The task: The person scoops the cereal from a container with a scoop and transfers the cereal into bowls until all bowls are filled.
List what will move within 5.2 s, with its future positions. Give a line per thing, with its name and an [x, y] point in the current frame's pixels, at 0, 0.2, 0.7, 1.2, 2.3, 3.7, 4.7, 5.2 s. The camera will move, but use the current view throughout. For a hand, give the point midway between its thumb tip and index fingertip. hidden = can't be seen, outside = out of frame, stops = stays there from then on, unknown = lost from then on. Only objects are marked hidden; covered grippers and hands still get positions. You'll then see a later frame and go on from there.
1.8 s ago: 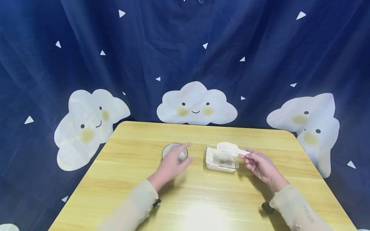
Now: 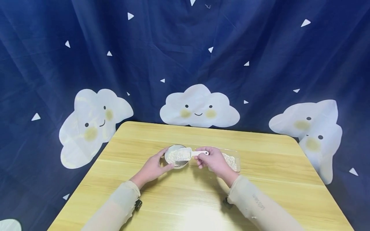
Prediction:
white plastic scoop: [188, 154] [188, 153] [185, 155] [187, 149] [242, 153] [243, 156] [233, 162] [229, 162]
left hand: [169, 157] [169, 157] [170, 157] [169, 157] [170, 154] [210, 160] stops
right hand: [196, 154] [194, 154] [190, 157] [192, 157] [251, 155] [247, 155] [241, 163] [238, 164]

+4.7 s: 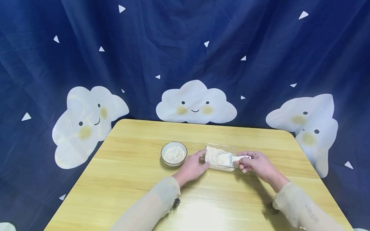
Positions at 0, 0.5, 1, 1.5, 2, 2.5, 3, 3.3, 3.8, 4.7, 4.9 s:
white plastic scoop: [230, 159] [226, 159] [233, 156] [234, 149] [233, 148] [229, 147] [211, 145] [199, 148] [188, 151] [184, 149] [184, 151]
left hand: [208, 157] [208, 157] [208, 157] [208, 157] [205, 157] [168, 151] [167, 154] stops
right hand: [238, 159] [235, 161] [243, 159] [246, 155] [245, 154] [240, 152] [222, 148] [209, 149] [195, 150] [189, 150] [189, 151]

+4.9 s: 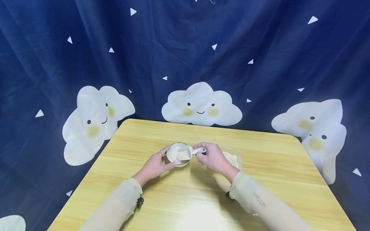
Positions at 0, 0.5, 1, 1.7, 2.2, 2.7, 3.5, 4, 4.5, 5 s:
white plastic scoop: [189, 152] [192, 151] [195, 150] [247, 153] [242, 154] [236, 156] [226, 156] [235, 161] [230, 161] [228, 160]
left hand: [172, 155] [172, 155] [172, 155] [189, 153] [212, 160] stops
right hand: [194, 153] [196, 153] [202, 153] [256, 154] [248, 156] [241, 157] [234, 158] [242, 161] [239, 162] [236, 162]

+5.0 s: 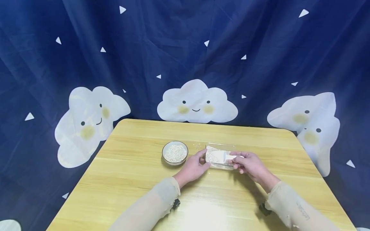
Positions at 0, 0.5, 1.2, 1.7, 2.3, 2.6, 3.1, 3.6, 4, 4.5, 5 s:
white plastic scoop: [224, 157] [229, 155] [232, 146] [230, 147] [224, 146] [217, 145] [207, 147] [193, 148] [190, 147] [185, 150] [180, 151]
left hand: [208, 157] [208, 157] [208, 157] [200, 156] [168, 150] stops
right hand: [232, 158] [240, 158] [243, 153] [242, 153] [236, 149] [229, 150] [218, 149] [203, 148] [198, 147] [191, 150] [186, 151]

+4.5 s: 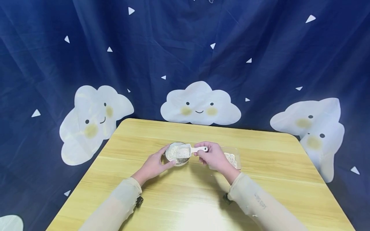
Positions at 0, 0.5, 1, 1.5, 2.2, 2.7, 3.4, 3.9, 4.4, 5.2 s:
white plastic scoop: [188, 151] [184, 152] [185, 150] [190, 151] [190, 150] [189, 151] [190, 149] [201, 141] [233, 142] [240, 154]
right hand: [195, 152] [190, 152] [190, 150] [195, 150] [195, 151] [195, 153] [197, 151] [210, 142] [242, 144] [249, 154]

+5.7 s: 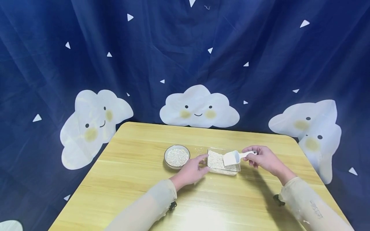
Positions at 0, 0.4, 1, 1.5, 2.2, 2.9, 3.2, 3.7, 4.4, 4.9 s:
white plastic scoop: [237, 157] [235, 157] [234, 156] [232, 157] [229, 159] [227, 159] [226, 159] [228, 158] [240, 148] [231, 147]
left hand: [209, 162] [209, 163] [209, 160] [209, 160] [209, 160] [209, 160] [209, 160] [209, 160] [206, 161] [171, 152]
right hand: [244, 156] [243, 156] [241, 155] [239, 157] [236, 159] [234, 159] [234, 159] [236, 160] [251, 153] [243, 150]

